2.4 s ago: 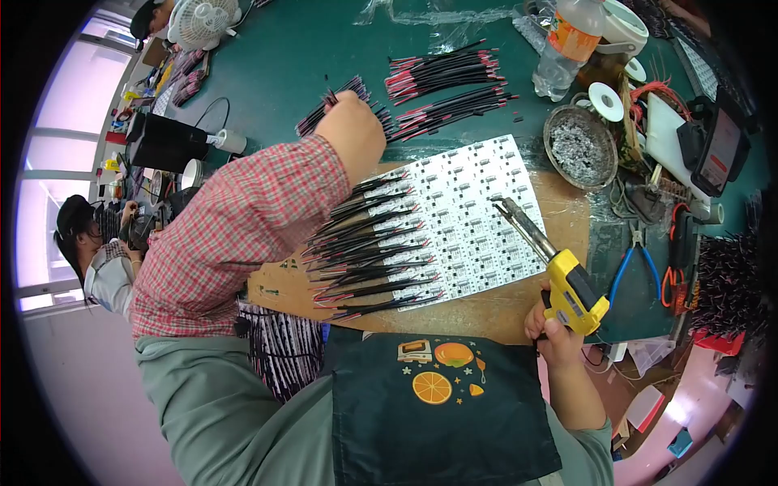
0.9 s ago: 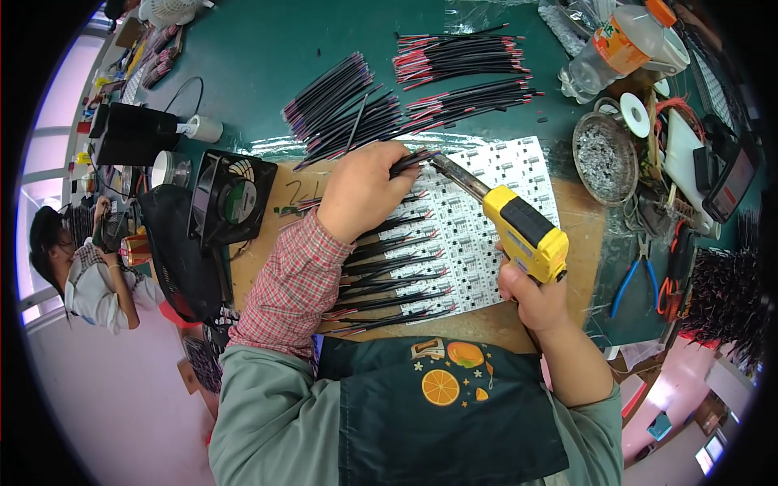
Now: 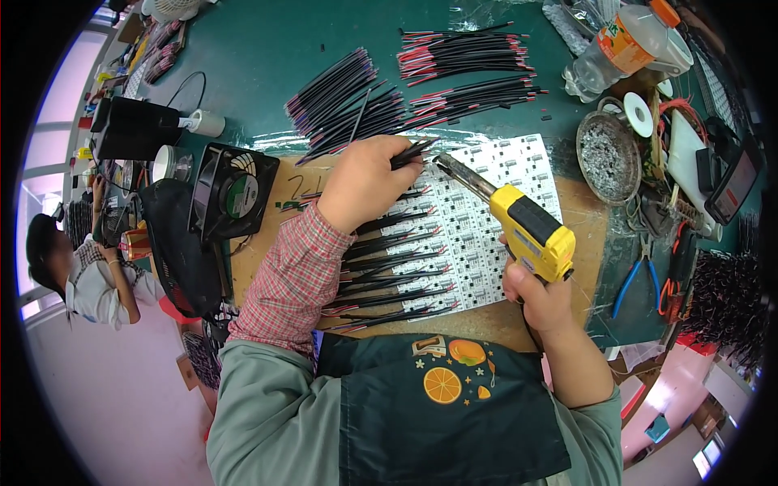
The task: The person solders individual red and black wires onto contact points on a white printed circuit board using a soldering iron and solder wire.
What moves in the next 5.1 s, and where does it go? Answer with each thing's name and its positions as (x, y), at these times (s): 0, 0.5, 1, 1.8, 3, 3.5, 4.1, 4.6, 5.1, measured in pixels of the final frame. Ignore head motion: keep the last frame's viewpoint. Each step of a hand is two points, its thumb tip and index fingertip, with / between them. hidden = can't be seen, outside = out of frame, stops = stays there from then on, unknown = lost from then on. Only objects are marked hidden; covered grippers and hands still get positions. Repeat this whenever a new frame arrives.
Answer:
yellow soldering gun: (518, 217) (515, 217) (540, 218) (523, 241) (530, 237) (527, 240) (537, 241) (564, 242) (547, 258)
small bunch of black wires with purple tips: (407, 156) (408, 157) (409, 156) (413, 180) (414, 177) (413, 177) (414, 179) (413, 180) (407, 198)
left hand: (418, 167)/(411, 156) (417, 170)/(414, 156) (422, 168)/(411, 159) (422, 186)/(415, 176) (422, 185)/(414, 176) (423, 186)/(418, 172) (423, 187)/(419, 175) (427, 191)/(417, 177) (406, 191)/(424, 165)
right hand: (508, 271)/(507, 240) (504, 271)/(502, 254) (523, 281)/(518, 232) (507, 301)/(509, 280) (513, 294)/(517, 250) (517, 294)/(519, 257) (517, 298)/(518, 256) (543, 295)/(539, 252) (525, 314)/(525, 268)

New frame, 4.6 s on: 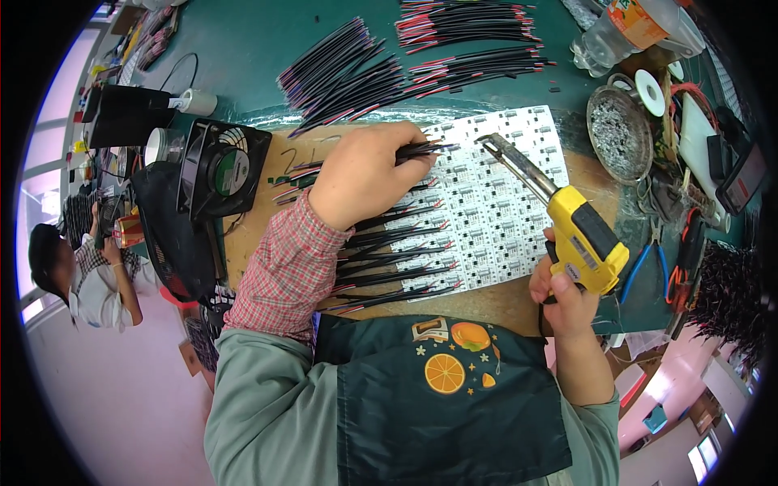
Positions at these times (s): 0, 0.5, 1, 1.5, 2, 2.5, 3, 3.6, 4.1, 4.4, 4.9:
yellow soldering gun: (574, 220) (555, 237) (537, 236) (535, 236) (549, 237) (541, 236) (544, 239) (538, 244) (552, 242) (559, 248) (548, 261)
small bunch of black wires with purple tips: (413, 151) (406, 169) (419, 175) (420, 177) (420, 175) (419, 171) (419, 171) (420, 174) (421, 175) (422, 171) (416, 196)
left hand: (427, 162)/(418, 148) (405, 161)/(424, 133) (426, 180)/(420, 168) (423, 180)/(421, 171) (426, 179)/(419, 170) (427, 179)/(421, 166) (426, 179)/(422, 167) (427, 179)/(424, 172) (424, 183)/(421, 172) (426, 186)/(428, 167) (428, 203)/(428, 185)
right hand: (551, 276)/(547, 230) (532, 295)/(532, 246) (519, 296)/(522, 256) (517, 297)/(518, 265) (529, 295)/(525, 249) (525, 292)/(523, 248) (525, 297)/(524, 254) (520, 298)/(521, 269) (531, 301)/(526, 252) (537, 305)/(529, 254) (526, 319)/(527, 269)

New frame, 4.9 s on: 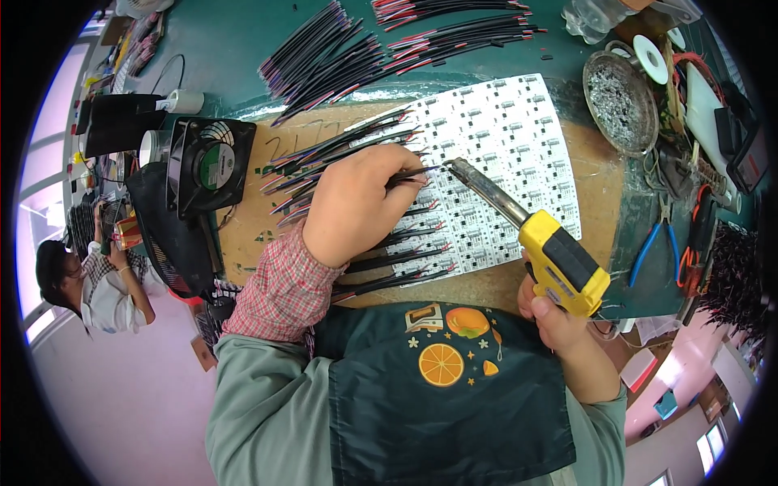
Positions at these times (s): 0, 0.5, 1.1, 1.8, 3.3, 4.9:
yellow soldering gun: (550, 242) (539, 238) (548, 243) (540, 247) (541, 266) (539, 270)
small bunch of black wires with purple tips: (404, 176) (415, 176) (416, 175) (417, 174) (428, 194) (428, 196)
right hand: (527, 304)/(528, 250) (520, 299)/(521, 261) (527, 304)/(523, 285) (518, 305)/(521, 271) (518, 323)/(522, 278) (518, 323)/(521, 308)

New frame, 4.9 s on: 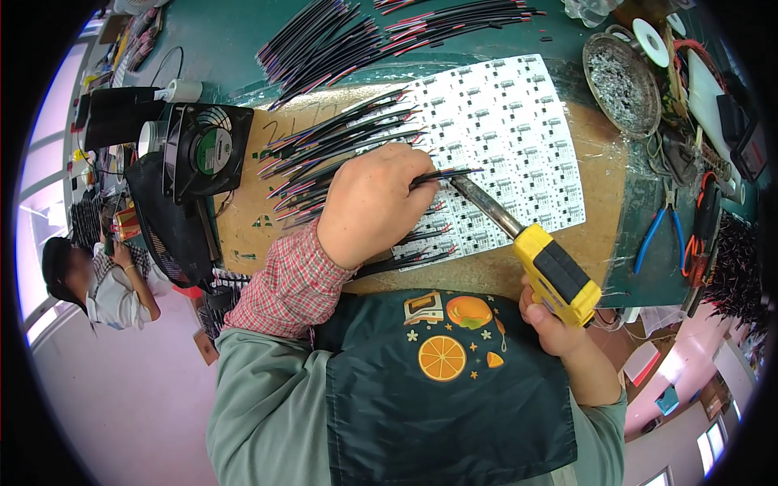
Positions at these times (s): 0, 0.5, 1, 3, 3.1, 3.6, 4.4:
yellow soldering gun: (542, 255) (563, 256) (563, 271) (546, 278) (549, 279) (561, 282) (547, 293)
small bunch of black wires with purple tips: (425, 177) (424, 177) (424, 208) (425, 208) (426, 208) (415, 203) (445, 217)
left hand: (431, 187)/(424, 173) (430, 183)/(426, 170) (418, 210)/(433, 193) (425, 208)/(431, 203) (425, 208)/(431, 203) (415, 216)/(420, 201) (436, 229)/(435, 224)
right hand: (521, 310)/(524, 294) (534, 313)/(535, 293) (534, 324)/(532, 307) (522, 332)/(525, 314) (523, 332)/(526, 315) (531, 334)/(534, 315) (524, 341)/(530, 328)

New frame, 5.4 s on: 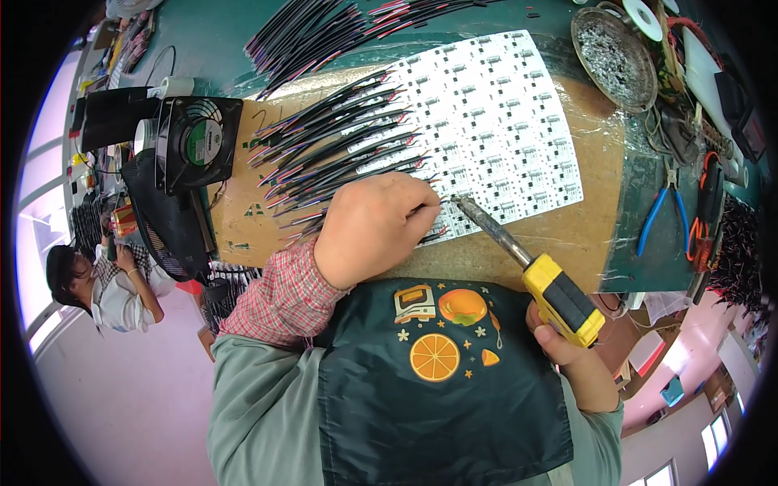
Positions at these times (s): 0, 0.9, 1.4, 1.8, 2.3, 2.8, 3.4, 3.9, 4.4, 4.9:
yellow soldering gun: (551, 283) (555, 281) (603, 240) (600, 238) (597, 235) (596, 247) (556, 297) (546, 295) stops
single black sleeved wire: hidden hidden hidden hidden (303, 18) (360, 94) (440, 223) stops
left hand: (429, 209)/(427, 203) (427, 210)/(427, 205) (373, 117)/(367, 98) (308, 38)/(303, 21) (305, 21)/(295, 18) (395, 172)/(425, 144) (419, 235)/(438, 222) (425, 235)/(438, 223) stops
right hand: (526, 334)/(532, 323) (527, 331)/(532, 320) (574, 296)/(567, 233) (570, 294)/(564, 228) (568, 294)/(563, 228) (564, 304)/(561, 238) (530, 341)/(533, 330) (526, 338)/(524, 305) (525, 336)/(527, 318) (526, 338)/(531, 332)

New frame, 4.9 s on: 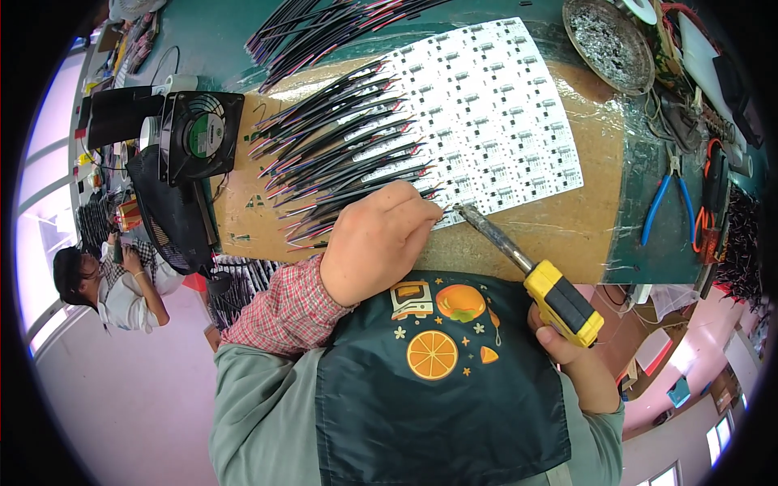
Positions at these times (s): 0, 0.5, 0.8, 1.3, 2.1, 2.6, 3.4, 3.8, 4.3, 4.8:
yellow soldering gun: (552, 287) (548, 289) (587, 276) (619, 187) (604, 195) (596, 186) (590, 183) (590, 181) (593, 179) (605, 183)
white printed circuit board: (458, 124) (458, 124) (458, 124) (455, 125) (430, 140) (447, 135) stops
bundle of black wires with red tips: (411, 6) (411, 6) (411, 6) (411, 6) outside outside outside outside outside outside
left hand: (425, 222)/(434, 214) (428, 223)/(435, 218) (426, 230)/(432, 219) (399, 183)/(383, 122) (427, 1)/outside (448, 6)/outside outside outside outside (405, 2)/outside
right hand: (530, 333)/(535, 326) (529, 333)/(533, 320) (553, 326)/(553, 313) (589, 247)/(588, 178) (571, 250)/(575, 187) (572, 242)/(565, 186) (554, 241)/(567, 181) (556, 240)/(566, 181) (566, 237)/(566, 182) (577, 240)/(567, 182)

